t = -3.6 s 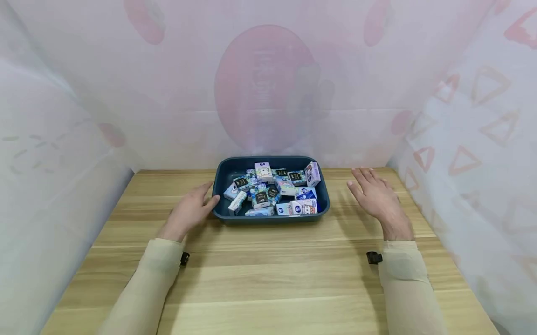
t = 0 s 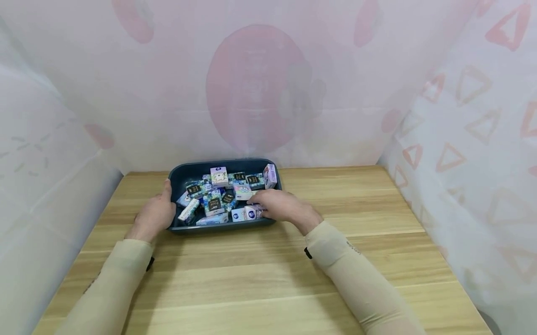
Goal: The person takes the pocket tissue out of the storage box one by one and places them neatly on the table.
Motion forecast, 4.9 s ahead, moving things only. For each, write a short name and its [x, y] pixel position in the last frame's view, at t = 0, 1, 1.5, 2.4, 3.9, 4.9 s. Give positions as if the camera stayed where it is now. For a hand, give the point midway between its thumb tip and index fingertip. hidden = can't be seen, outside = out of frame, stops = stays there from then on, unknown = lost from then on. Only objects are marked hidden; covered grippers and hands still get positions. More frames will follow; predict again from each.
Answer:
pink cartoon tissue pack: [256, 213] [260, 192] [272, 171] [296, 172] stops
right hand: [247, 210] [255, 188] [268, 171] [293, 168] [289, 173] [244, 170]

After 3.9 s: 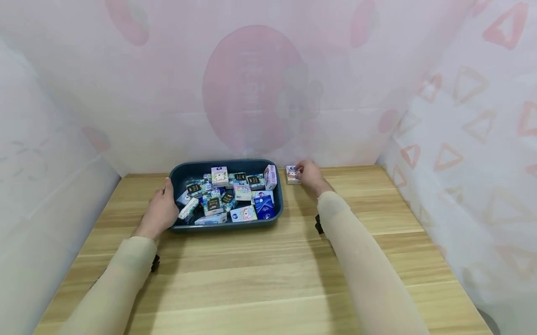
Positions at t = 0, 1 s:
right hand: [290, 174] [244, 170]

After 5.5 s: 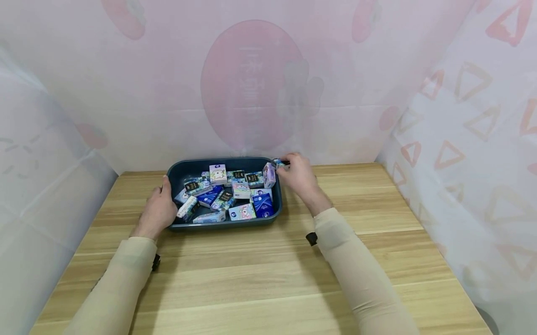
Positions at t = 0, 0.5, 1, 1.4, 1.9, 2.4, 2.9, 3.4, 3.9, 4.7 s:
blue floral tissue pack with black label: [280, 163] [295, 163] [304, 166] [304, 169] [303, 169] [302, 170] [302, 170] [307, 171] stops
right hand: [273, 164] [289, 165] [298, 167] [301, 170] [299, 173] [298, 174] [298, 174] [291, 166] [274, 168] [242, 183]

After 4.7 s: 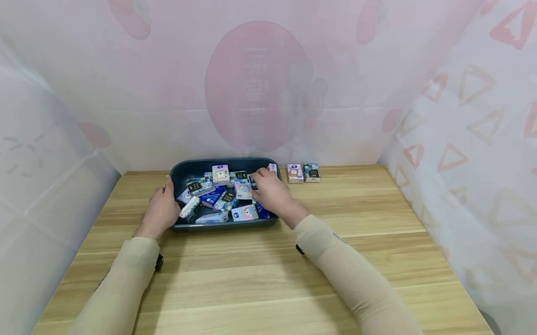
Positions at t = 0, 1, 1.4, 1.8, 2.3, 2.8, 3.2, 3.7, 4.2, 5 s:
pale blue cartoon tissue pack: [243, 190] [238, 189] [239, 185] [247, 177] [263, 168] [281, 160] [299, 156] [316, 155] [327, 157] [329, 168]
right hand: [245, 183] [234, 189] [235, 184] [241, 176] [261, 165] [279, 158] [297, 156] [314, 156] [324, 158] [325, 168]

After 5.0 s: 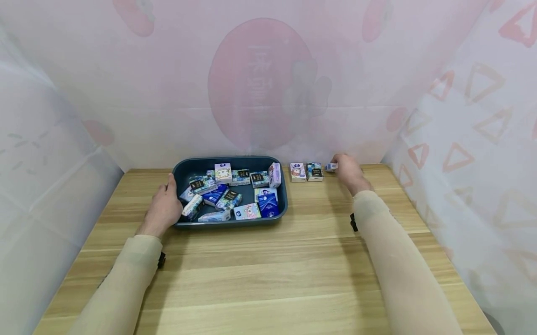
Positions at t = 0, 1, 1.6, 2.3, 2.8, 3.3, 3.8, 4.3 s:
right hand: [328, 167] [328, 176] [326, 176] [320, 171] [297, 169] [268, 172] [242, 184] [224, 198]

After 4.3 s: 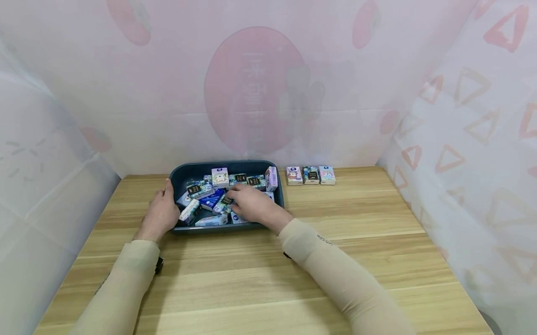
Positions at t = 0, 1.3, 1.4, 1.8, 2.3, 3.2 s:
blue floral tissue pack with black label: [224, 203] [220, 207] [220, 207] [219, 207] [221, 206] [234, 189]
right hand: [221, 202] [213, 210] [213, 209] [213, 206] [215, 203] [229, 189]

